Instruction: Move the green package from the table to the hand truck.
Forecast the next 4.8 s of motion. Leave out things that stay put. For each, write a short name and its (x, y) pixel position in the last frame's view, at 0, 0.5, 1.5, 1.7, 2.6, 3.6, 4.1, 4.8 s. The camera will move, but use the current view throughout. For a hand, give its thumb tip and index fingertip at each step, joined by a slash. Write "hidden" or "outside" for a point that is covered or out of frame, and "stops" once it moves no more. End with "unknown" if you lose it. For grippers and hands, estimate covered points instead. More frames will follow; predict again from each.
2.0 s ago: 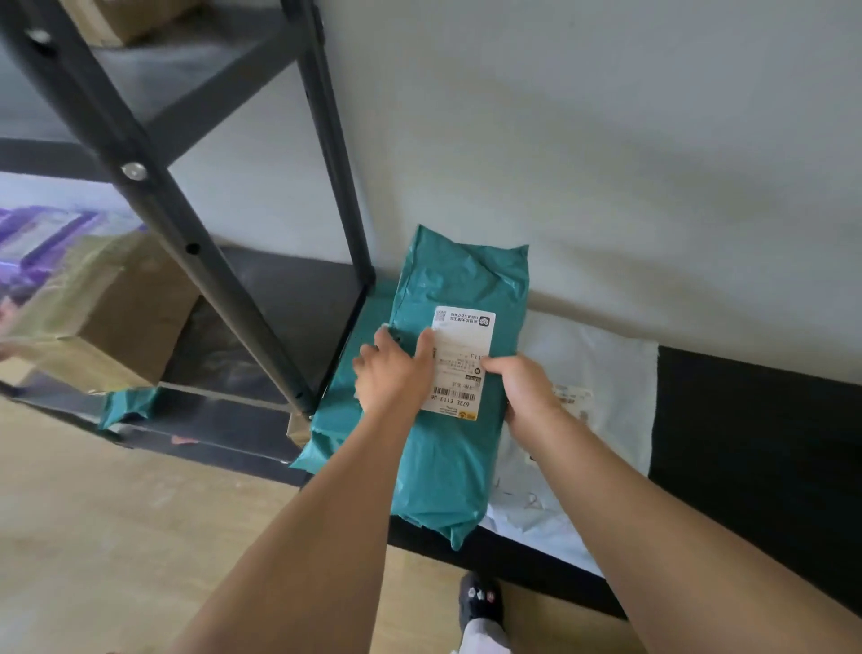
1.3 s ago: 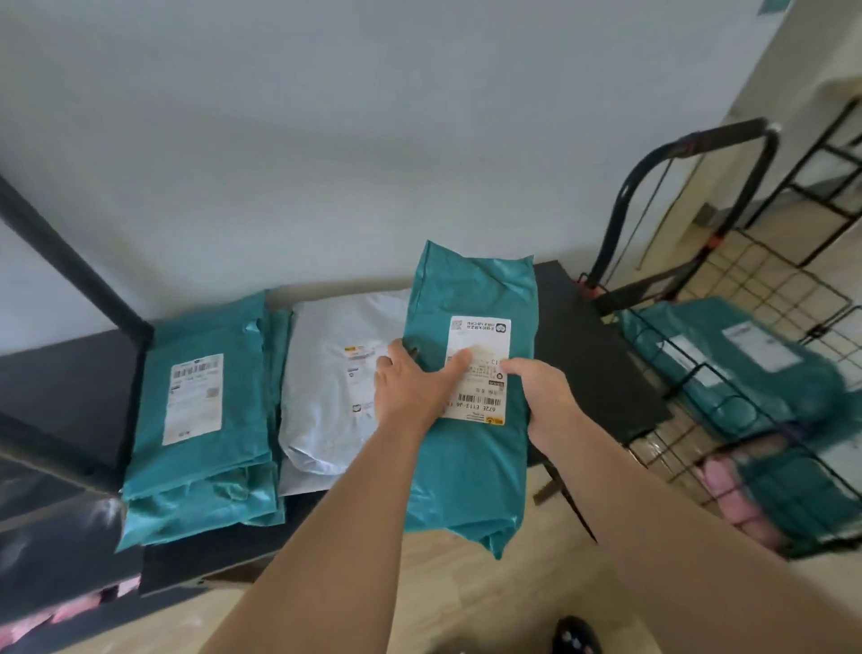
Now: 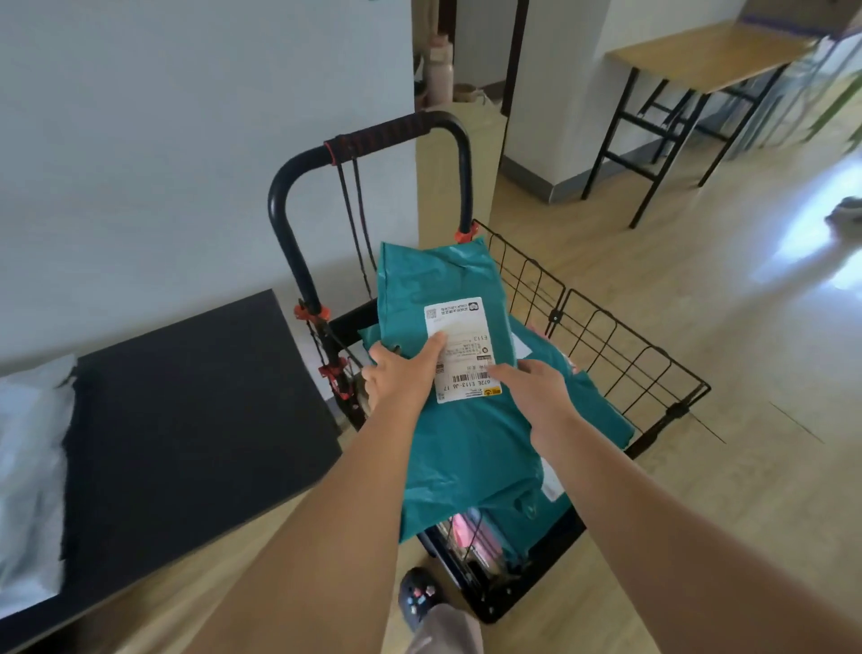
long teal mailer bag: (455, 384) (502, 326) (493, 340) (496, 342) (479, 340) stops
left hand: (441, 329)/(380, 344) (496, 315)/(450, 328) (502, 352)/(452, 345) (505, 358)/(454, 346) (428, 363)/(415, 352) outside outside outside
right hand: (489, 367)/(491, 366) (517, 333)/(544, 300) (504, 347)/(501, 315) (508, 351)/(503, 321) (457, 335)/(456, 341) outside outside outside

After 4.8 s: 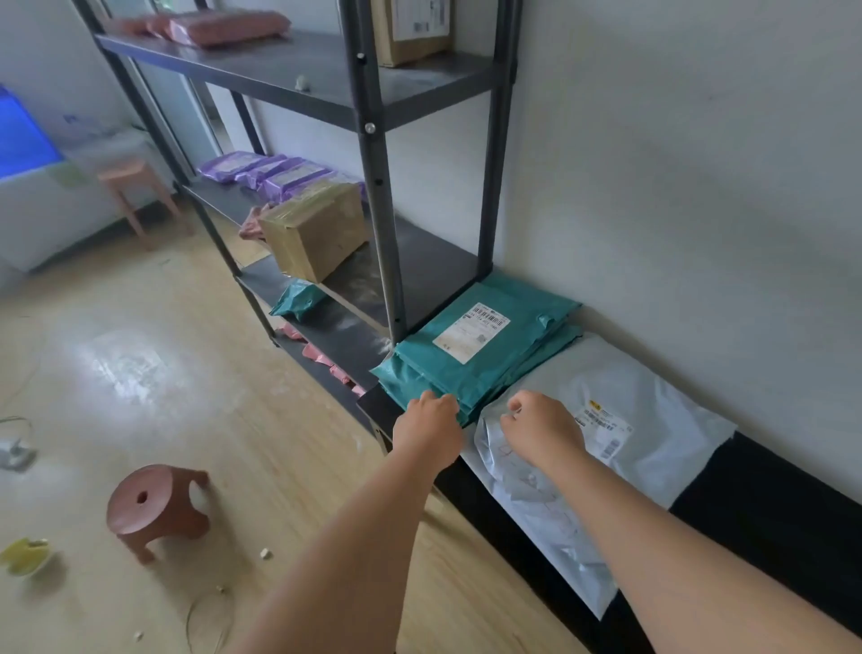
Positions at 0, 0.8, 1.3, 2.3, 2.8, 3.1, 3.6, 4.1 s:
small teal mailer bag: (482, 334) (482, 334) (480, 341) (645, 448) outside outside outside outside
left hand: (443, 417)/(453, 406) (467, 329)/(465, 311) (468, 324)/(460, 307) (646, 391)/(611, 374) outside outside outside outside
right hand: (512, 410)/(511, 404) (509, 344)/(534, 338) (503, 347)/(503, 350) (672, 441)/(688, 441) outside outside unknown

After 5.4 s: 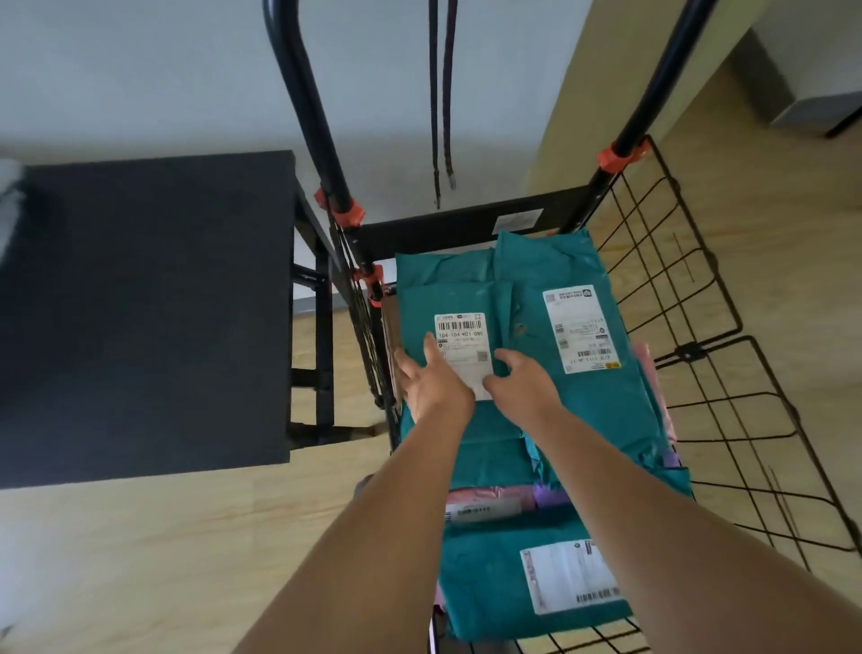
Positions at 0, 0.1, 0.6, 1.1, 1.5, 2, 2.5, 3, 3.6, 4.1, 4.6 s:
left hand: (454, 395)/(423, 333) (457, 391)/(425, 337) (407, 354)/(395, 308) (152, 418)/(146, 366) outside outside outside outside outside outside outside
right hand: (491, 375)/(488, 350) (496, 371)/(500, 341) (456, 337)/(446, 318) (197, 406)/(199, 374) outside outside outside outside outside outside outside

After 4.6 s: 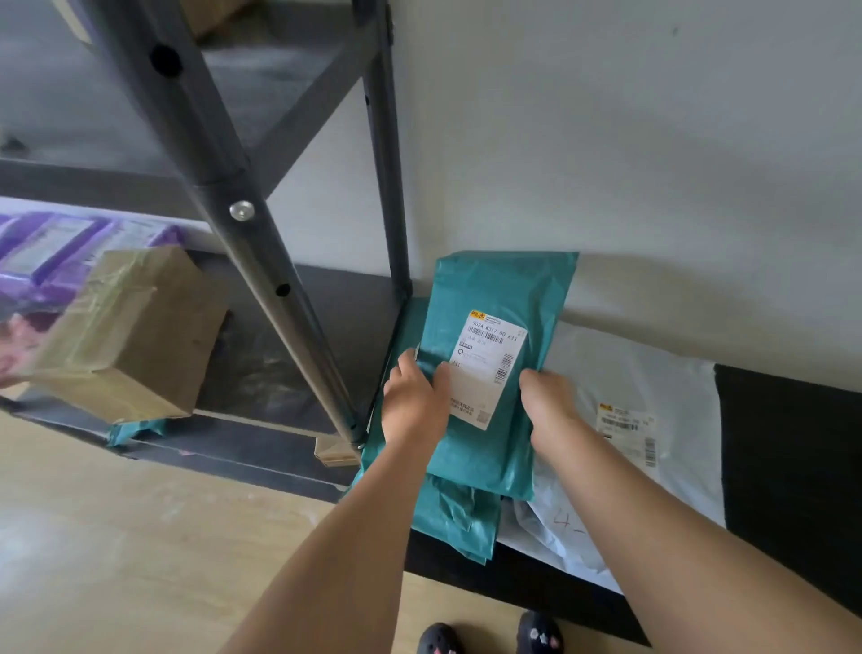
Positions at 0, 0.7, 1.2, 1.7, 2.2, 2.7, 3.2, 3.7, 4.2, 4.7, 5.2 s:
flat teal mailer bag: (490, 371) (675, 444) outside outside outside outside outside outside outside stops
left hand: (439, 360)/(411, 350) (628, 391)/(599, 400) outside outside outside outside outside outside outside outside outside
right hand: (526, 387)/(515, 386) (749, 472)/(739, 470) outside outside outside outside outside outside outside outside outside

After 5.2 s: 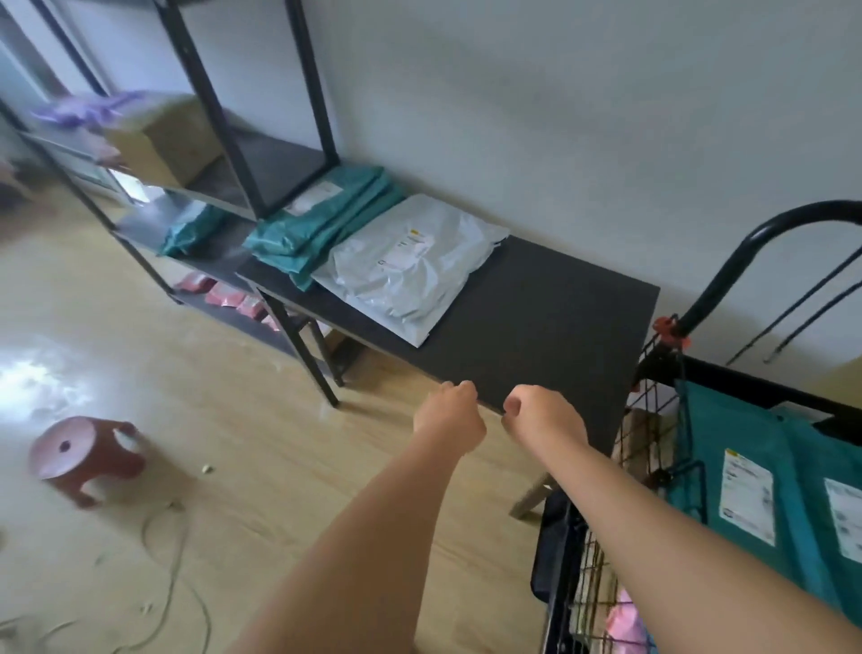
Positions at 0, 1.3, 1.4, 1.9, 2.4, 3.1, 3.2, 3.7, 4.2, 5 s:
wrinkled teal mailer bag: (310, 209) (310, 209) (310, 209) (310, 209) (310, 209) (315, 211) (315, 209) (331, 209) (364, 217) (445, 339)
left hand: (465, 414)/(468, 394) (286, 271)/(291, 281) (290, 259)/(295, 262) (285, 217)/(289, 221) (302, 208)/(305, 203) (306, 197)/(303, 194) (306, 193)/(305, 190) (318, 178)/(314, 189) (366, 182)/(359, 200) (456, 286)/(446, 294)
right hand: (516, 405)/(509, 406) (330, 264)/(332, 275) (333, 249)/(334, 260) (324, 211)/(327, 210) (337, 206)/(351, 203) (336, 205)/(331, 206) (339, 203)/(332, 198) (361, 205)/(358, 201) (391, 200)/(391, 204) (470, 323)/(489, 329)

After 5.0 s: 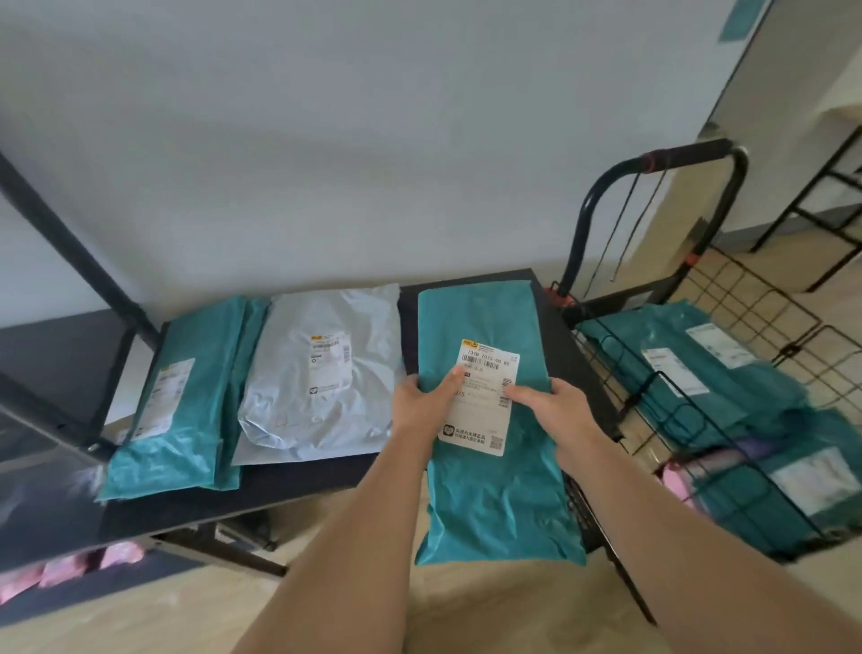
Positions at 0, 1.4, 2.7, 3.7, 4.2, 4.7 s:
wrinkled teal mailer bag: (490, 421) (808, 356) (803, 411) (814, 454) (805, 454) (802, 458)
left hand: (462, 366)/(447, 379) (774, 318)/(745, 334) (772, 409)/(724, 439) (796, 478)/(717, 470) (802, 486)/(740, 427) (790, 488)/(734, 430)
right hand: (500, 390)/(513, 384) outside (844, 416)/(835, 418) (841, 434)/(839, 423) (823, 460)/(786, 423) (823, 464)/(786, 426)

